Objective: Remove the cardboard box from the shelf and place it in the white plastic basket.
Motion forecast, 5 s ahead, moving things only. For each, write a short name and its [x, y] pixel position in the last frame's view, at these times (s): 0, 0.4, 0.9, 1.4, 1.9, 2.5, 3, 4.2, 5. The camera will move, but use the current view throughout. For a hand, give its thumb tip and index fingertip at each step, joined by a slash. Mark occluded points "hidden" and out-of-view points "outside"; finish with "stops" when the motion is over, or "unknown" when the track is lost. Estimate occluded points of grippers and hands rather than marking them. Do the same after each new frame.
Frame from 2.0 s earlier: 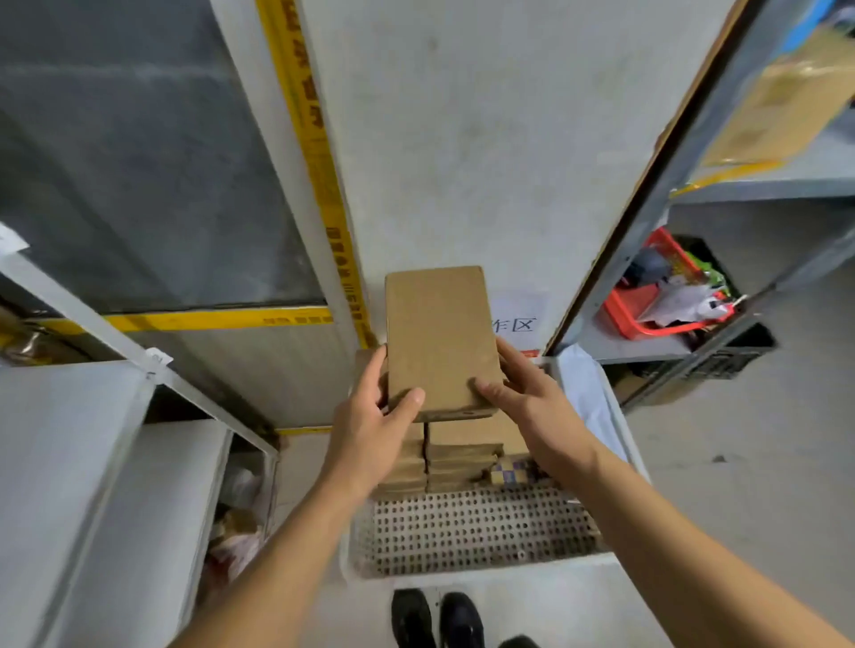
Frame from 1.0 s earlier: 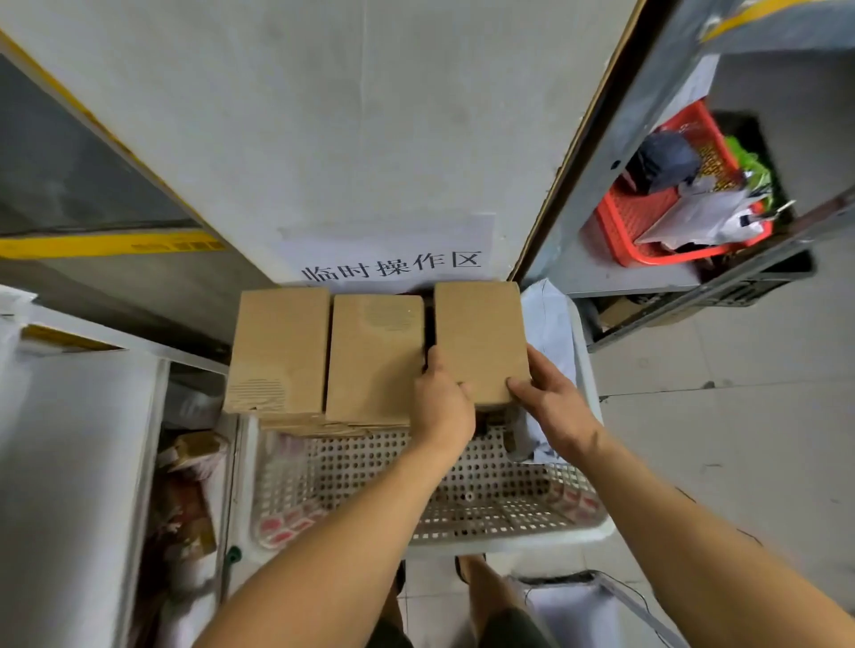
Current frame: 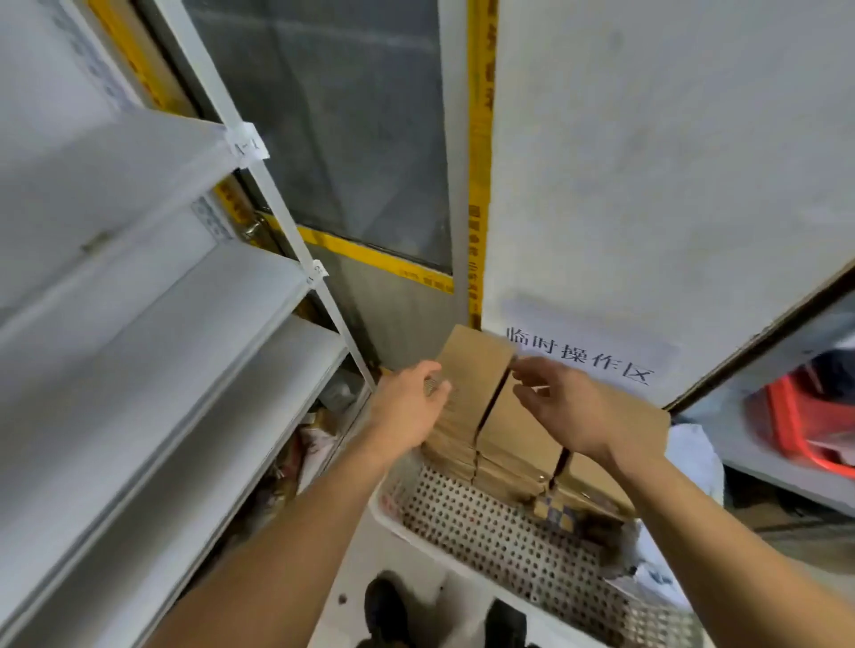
brown cardboard box with scuffed, taped end: hidden hidden outside outside outside outside outside [242, 314] [459, 349]
left hand: [447, 377]/[439, 363] [150, 365]/[147, 346] outside outside unknown
right hand: [518, 387]/[511, 367] [216, 363]/[210, 340] outside outside outside unknown

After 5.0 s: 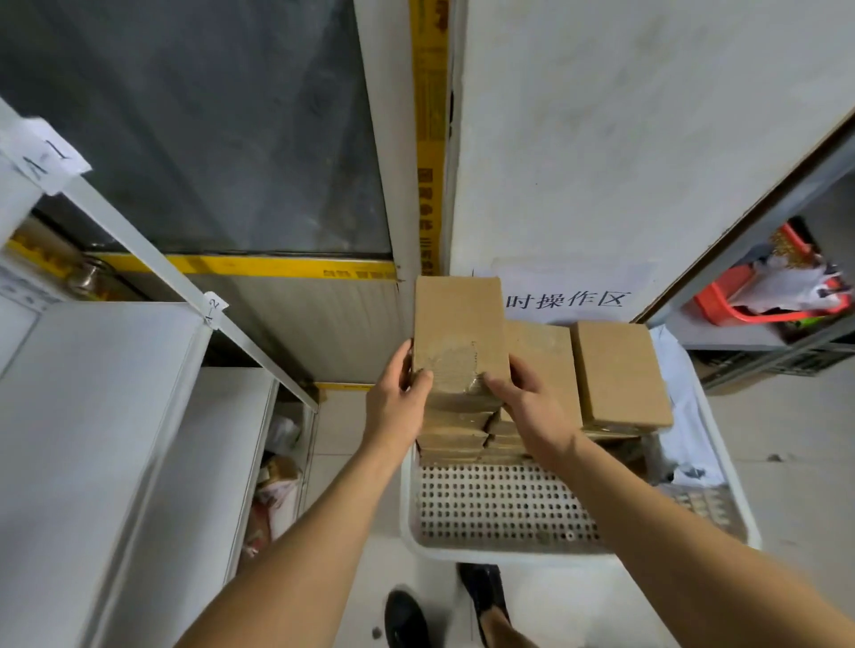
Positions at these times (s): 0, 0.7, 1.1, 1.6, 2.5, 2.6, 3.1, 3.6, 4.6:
left hand: [429, 369]/[412, 340] [424, 376]/[408, 356] [332, 385]/[313, 359] outside unknown
right hand: [488, 379]/[484, 358] [478, 374]/[491, 320] [410, 362]/[395, 339] outside unknown

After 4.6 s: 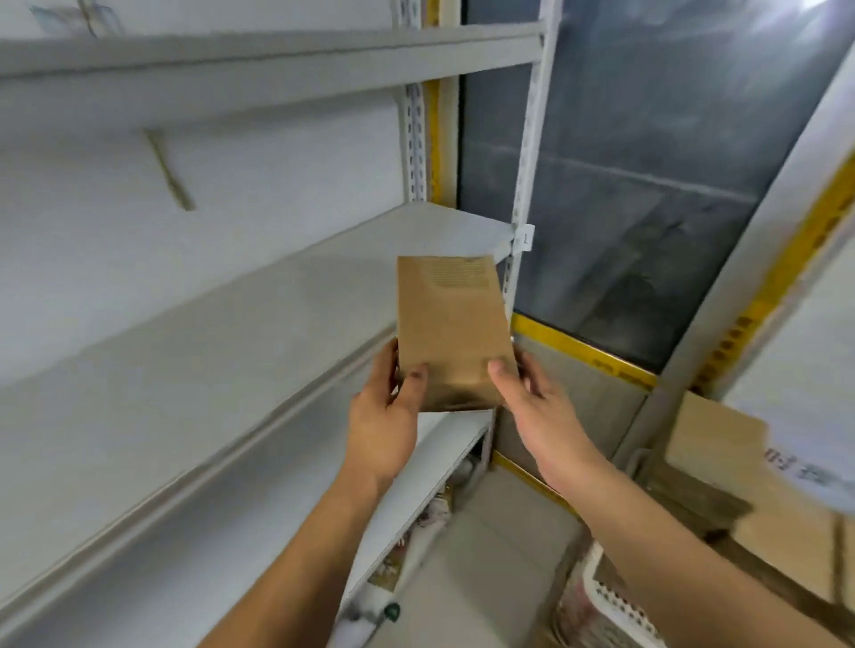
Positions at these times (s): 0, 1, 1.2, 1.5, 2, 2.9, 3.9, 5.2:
brown cardboard box with tape patch: [453, 330] [850, 508] [831, 515] [802, 509] [810, 501] hidden hidden hidden
left hand: [415, 367]/[418, 337] [833, 491]/[807, 467] [826, 499]/[796, 472] [813, 509]/[783, 480] [813, 491]/[788, 478] [408, 378]/[389, 369] outside outside
right hand: [492, 355]/[498, 339] outside outside outside outside [484, 372]/[466, 350] outside outside

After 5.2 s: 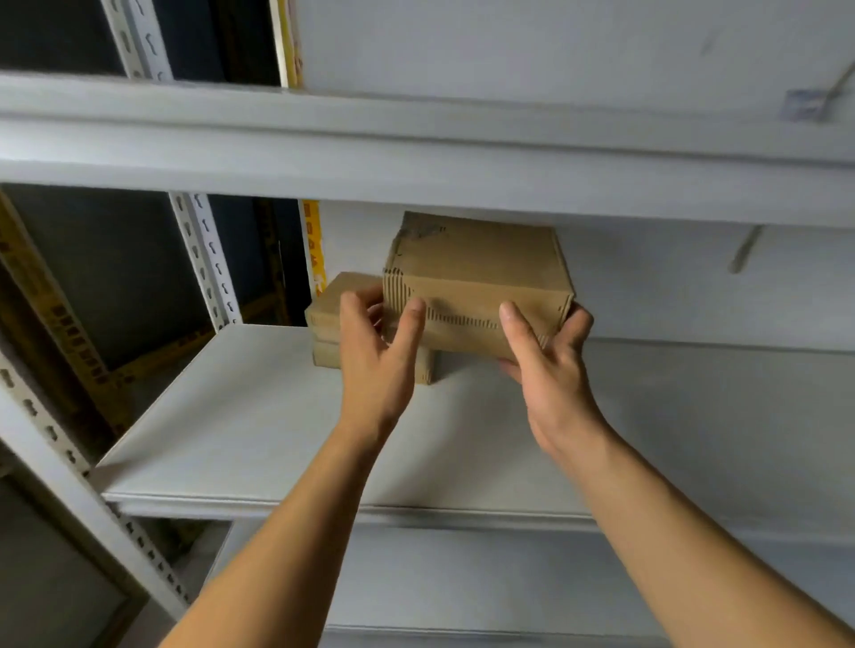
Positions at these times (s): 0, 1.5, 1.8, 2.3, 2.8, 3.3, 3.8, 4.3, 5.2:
left hand: [419, 298]/[396, 289] outside unknown

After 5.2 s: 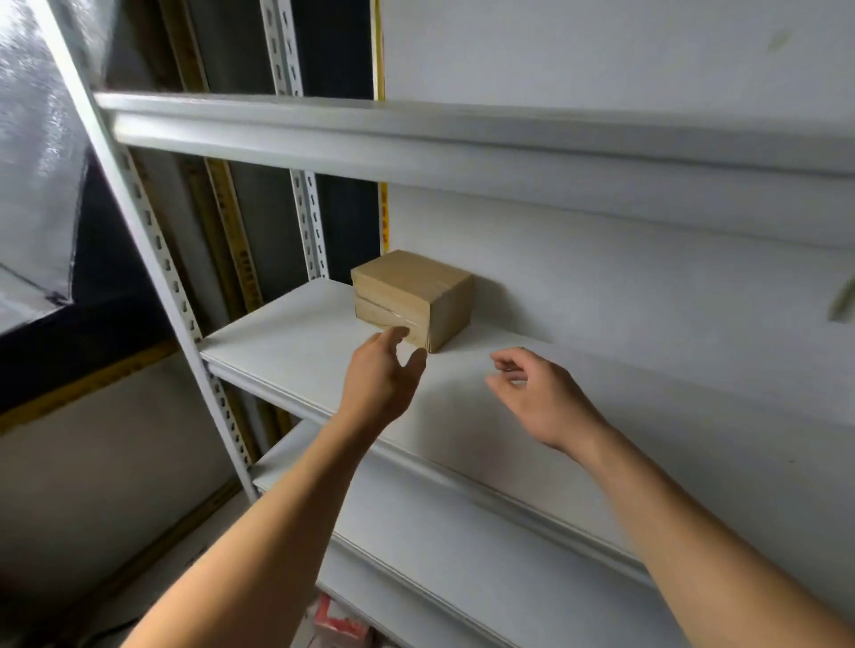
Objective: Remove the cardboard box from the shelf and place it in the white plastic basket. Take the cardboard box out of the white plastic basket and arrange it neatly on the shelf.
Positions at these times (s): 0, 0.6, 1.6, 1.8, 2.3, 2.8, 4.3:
brown cardboard box with shipping label: [413, 298] [417, 298] [498, 336] [534, 339] [680, 408] outside hidden
left hand: [424, 348]/[406, 327] [365, 299]/[360, 281] [450, 324]/[465, 320] [487, 338]/[502, 326] [595, 404]/[612, 374] outside unknown
right hand: [489, 375]/[491, 356] [390, 344]/[411, 321] [510, 361]/[519, 339] [554, 389]/[565, 354] [697, 495]/[738, 453] unknown

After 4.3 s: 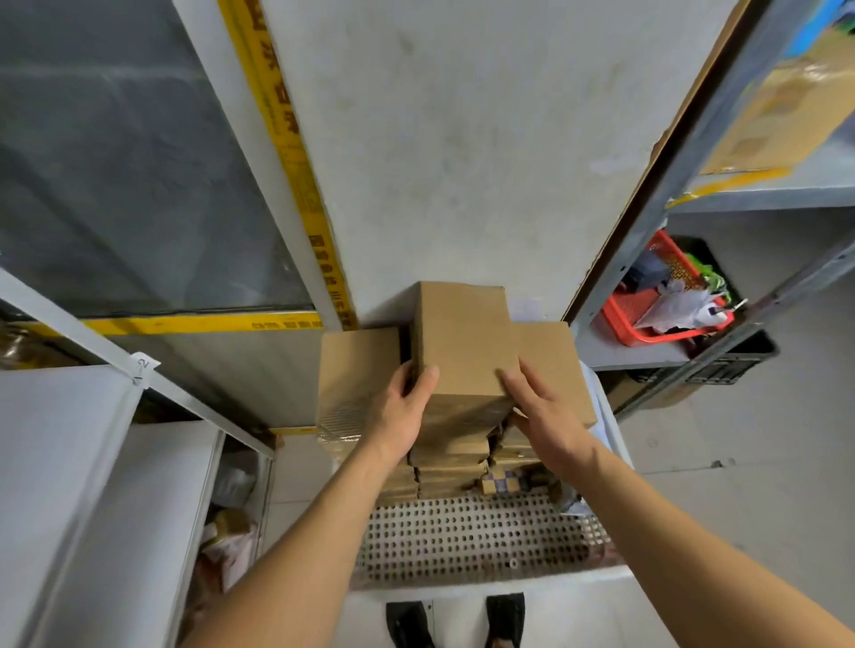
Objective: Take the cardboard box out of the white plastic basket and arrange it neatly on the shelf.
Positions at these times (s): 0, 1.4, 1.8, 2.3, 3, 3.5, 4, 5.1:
brown cardboard box with shipping label: [465, 350] [472, 348] [449, 344] [445, 346] [197, 408] outside outside outside
left hand: [438, 360]/[422, 359] [451, 369]/[431, 318] [417, 373]/[413, 342] [416, 371]/[410, 347] [170, 479]/[95, 436] outside outside outside
right hand: [501, 365]/[501, 351] [498, 361]/[491, 343] [498, 363]/[476, 336] [486, 365]/[475, 335] [275, 403]/[246, 351] outside outside outside

